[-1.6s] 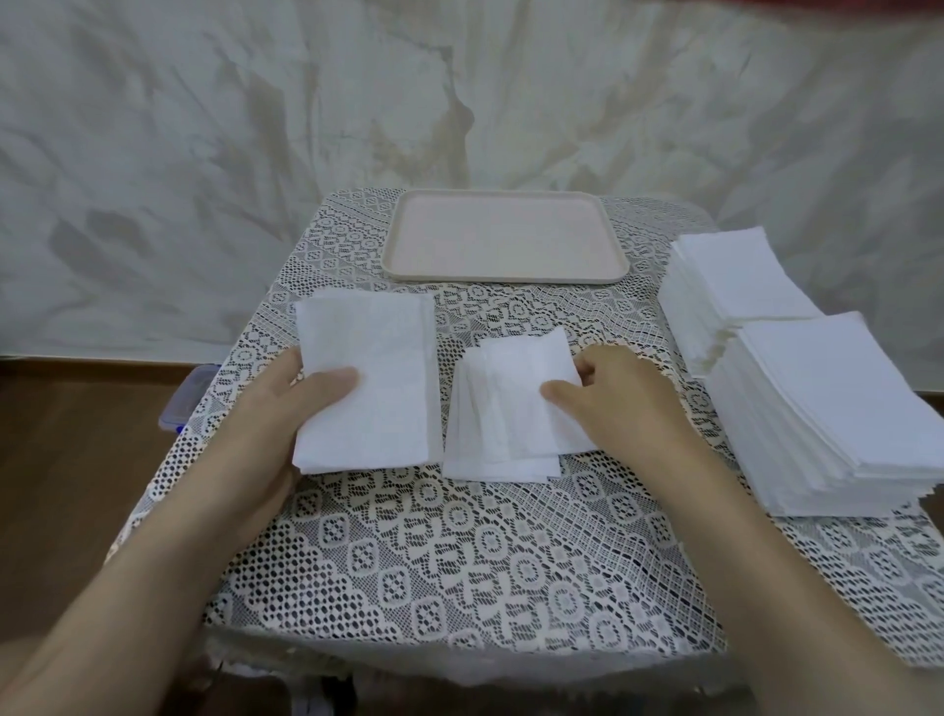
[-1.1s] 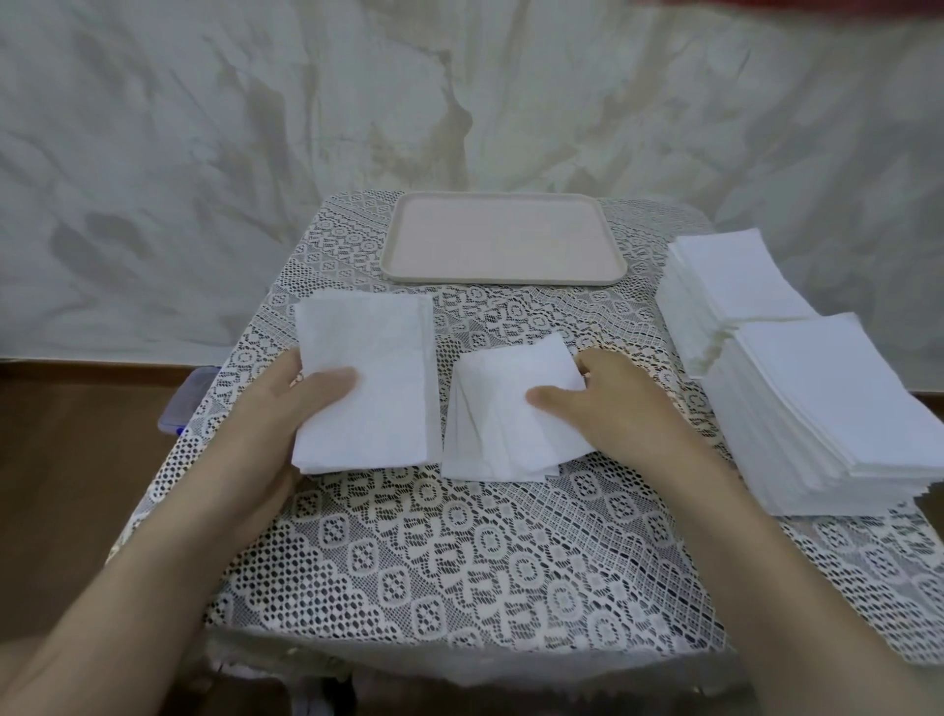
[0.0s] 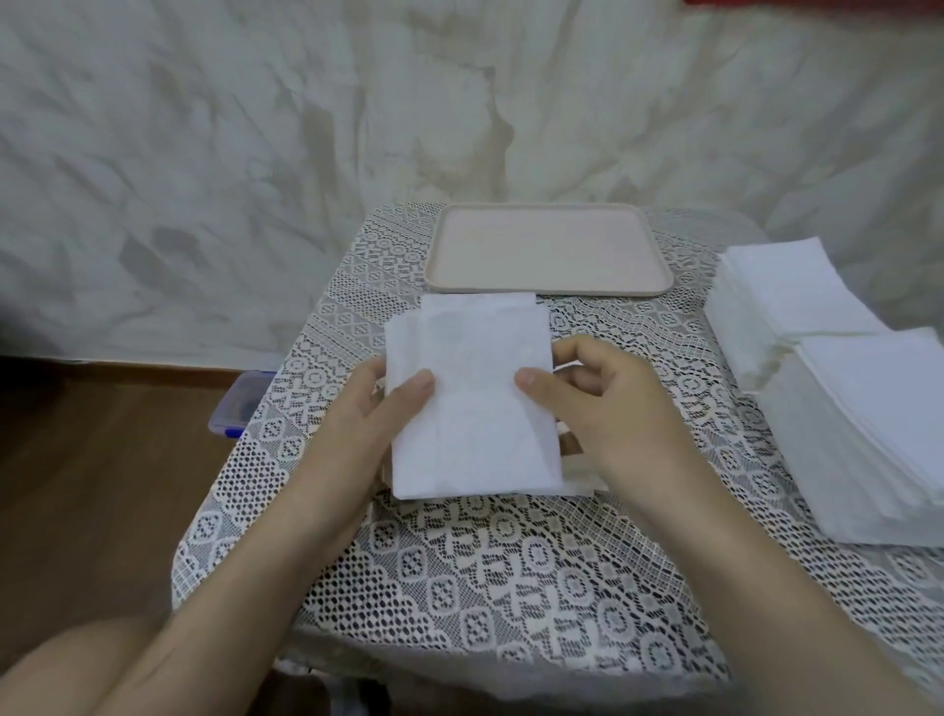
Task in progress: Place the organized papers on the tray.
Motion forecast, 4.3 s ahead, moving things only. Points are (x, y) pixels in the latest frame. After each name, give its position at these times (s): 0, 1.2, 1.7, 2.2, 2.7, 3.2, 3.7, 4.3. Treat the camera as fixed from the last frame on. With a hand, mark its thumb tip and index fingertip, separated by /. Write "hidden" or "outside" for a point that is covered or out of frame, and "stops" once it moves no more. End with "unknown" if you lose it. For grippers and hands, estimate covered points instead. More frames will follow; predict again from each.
stack of white paper napkins: (450, 406) (459, 406) (433, 367) (420, 448) (429, 427) (435, 399) (408, 394) (413, 398)
thin bunch of white napkins: (578, 475) (578, 475) (578, 475) (578, 475) (578, 475) (578, 475) (578, 475) (561, 422)
left hand: (423, 377)/(420, 357) (422, 383)/(425, 356) (400, 358)/(416, 339) (414, 509)/(380, 371) (388, 429)/(385, 356) (414, 384)/(413, 353) (404, 362)/(408, 377) (404, 382)/(407, 362)
right hand: (520, 372)/(523, 370) (508, 367)/(515, 380) (465, 404)/(460, 395) (459, 487)/(466, 391) (460, 443)/(481, 391) (464, 412)/(478, 392) (583, 391)/(591, 404) (575, 405)/(600, 408)

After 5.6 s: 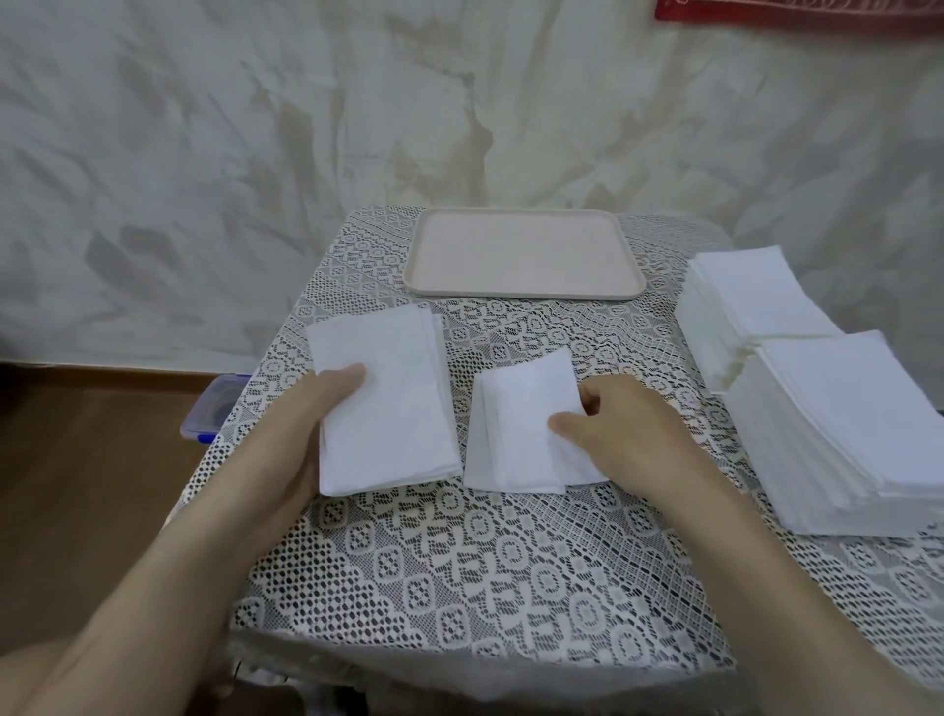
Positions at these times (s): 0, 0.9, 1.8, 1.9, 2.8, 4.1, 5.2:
stack of white paper napkins: (385, 400) (388, 401) (417, 392) (440, 397) (479, 408) (498, 407) (502, 434)
thin bunch of white napkins: (528, 422) (517, 430) (578, 355) (599, 331) (509, 387) hidden hidden
left hand: (356, 375)/(382, 369) (359, 376)/(385, 370) (394, 345)/(415, 347) (428, 340)/(430, 346) (451, 347)/(453, 341) (501, 473)/(471, 347) (476, 376)/(452, 317)
right hand: (558, 416)/(575, 428) (518, 414)/(558, 388) (584, 331)/(576, 313) (601, 312)/(591, 291) (524, 365)/(537, 378) (488, 481)/(528, 354) (503, 437)/(504, 371)

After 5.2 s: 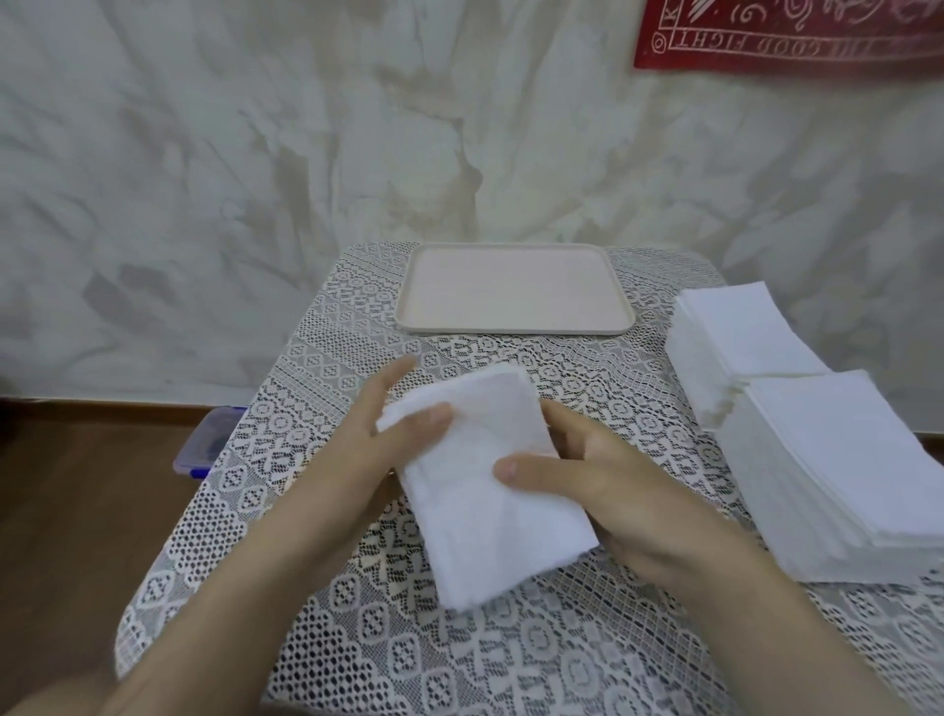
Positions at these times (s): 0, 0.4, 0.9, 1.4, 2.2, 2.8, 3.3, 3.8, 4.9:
stack of white paper napkins: (487, 484) (471, 481) (486, 468) (478, 424) (447, 272) (447, 250) stops
left hand: (458, 426)/(438, 361) (462, 375)/(481, 400) (487, 399)/(488, 408) (449, 419)/(461, 405) (418, 281)/(433, 291) (430, 250)/(423, 281) (414, 294)/(416, 299) (434, 299)/(427, 307) (647, 277)/(596, 220)
right hand: (488, 487)/(490, 415) (450, 440)/(456, 410) (481, 417)/(485, 402) (504, 421)/(506, 397) (477, 273)/(467, 284) (465, 250)/(467, 282) (474, 304)/(473, 315) (455, 293)/(461, 299) (665, 272)/(673, 243)

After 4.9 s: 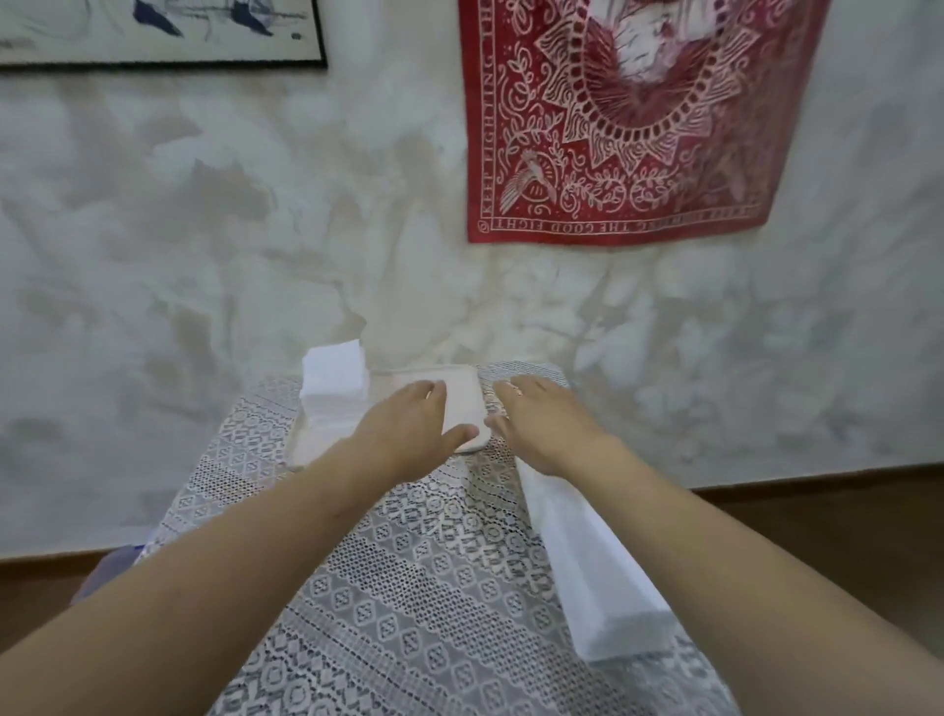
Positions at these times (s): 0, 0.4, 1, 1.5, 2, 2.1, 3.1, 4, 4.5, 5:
stack of white paper napkins: (543, 490) (543, 490) (566, 452) (559, 442) (475, 416) (449, 411) (398, 398) (401, 378) stops
left hand: (473, 420)/(440, 372) (552, 449)/(518, 428) (553, 458)/(521, 420) (549, 447)/(520, 413) (462, 417)/(458, 418) (431, 416)/(430, 417) (377, 399)/(383, 420) (384, 428)/(384, 445) (393, 430)/(387, 417) (438, 477)/(406, 420)
right hand: (489, 413)/(500, 384) (581, 440)/(590, 427) (570, 458)/(575, 469) (564, 443)/(567, 451) (483, 409)/(483, 423) (457, 410)/(460, 424) (405, 393)/(413, 413) (413, 431)/(415, 431) (405, 421)/(411, 416) (446, 461)/(457, 424)

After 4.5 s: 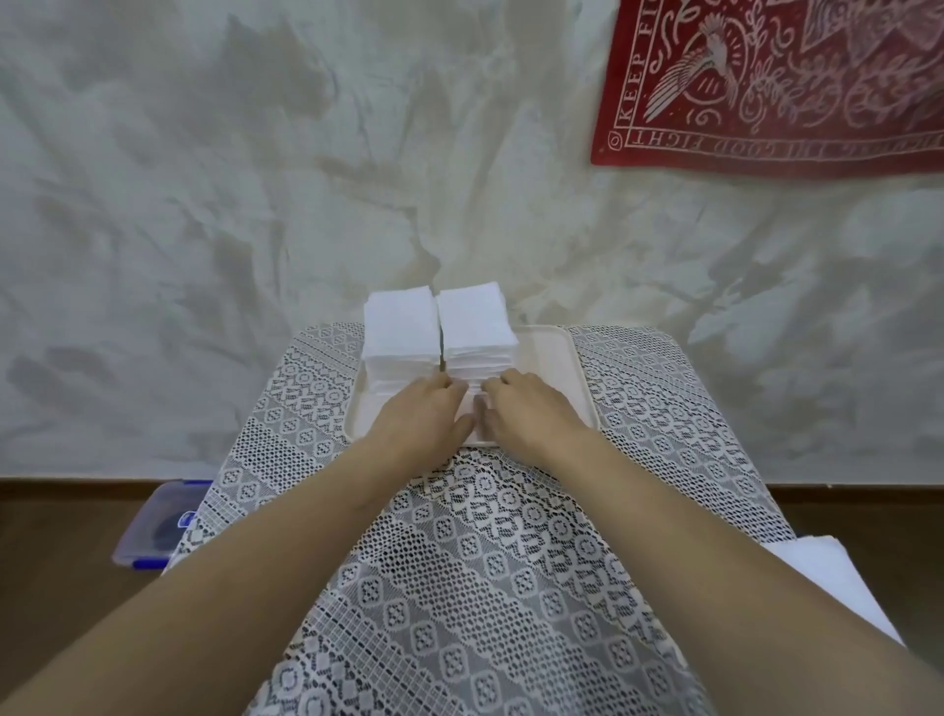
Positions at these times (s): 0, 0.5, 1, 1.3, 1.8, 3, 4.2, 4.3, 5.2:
stack of white paper napkins: (838, 583) (838, 583) (838, 583) (838, 583) (831, 681) (579, 442) (553, 362) (551, 364) (562, 367)
left hand: (469, 409)/(459, 390) (559, 512)/(506, 416) (815, 652)/(733, 533) (793, 659)/(721, 542) (790, 666)/(729, 551) (558, 443)/(551, 446) (541, 356)/(538, 393) (532, 365)/(538, 393) (527, 425)/(521, 432)
right hand: (485, 400)/(489, 391) (568, 486)/(576, 427) (821, 649)/(808, 601) (840, 653)/(806, 578) (826, 636)/(805, 645) (599, 448)/(599, 454) (565, 359)/(562, 376) (563, 361)/(562, 378) (603, 417)/(605, 429)

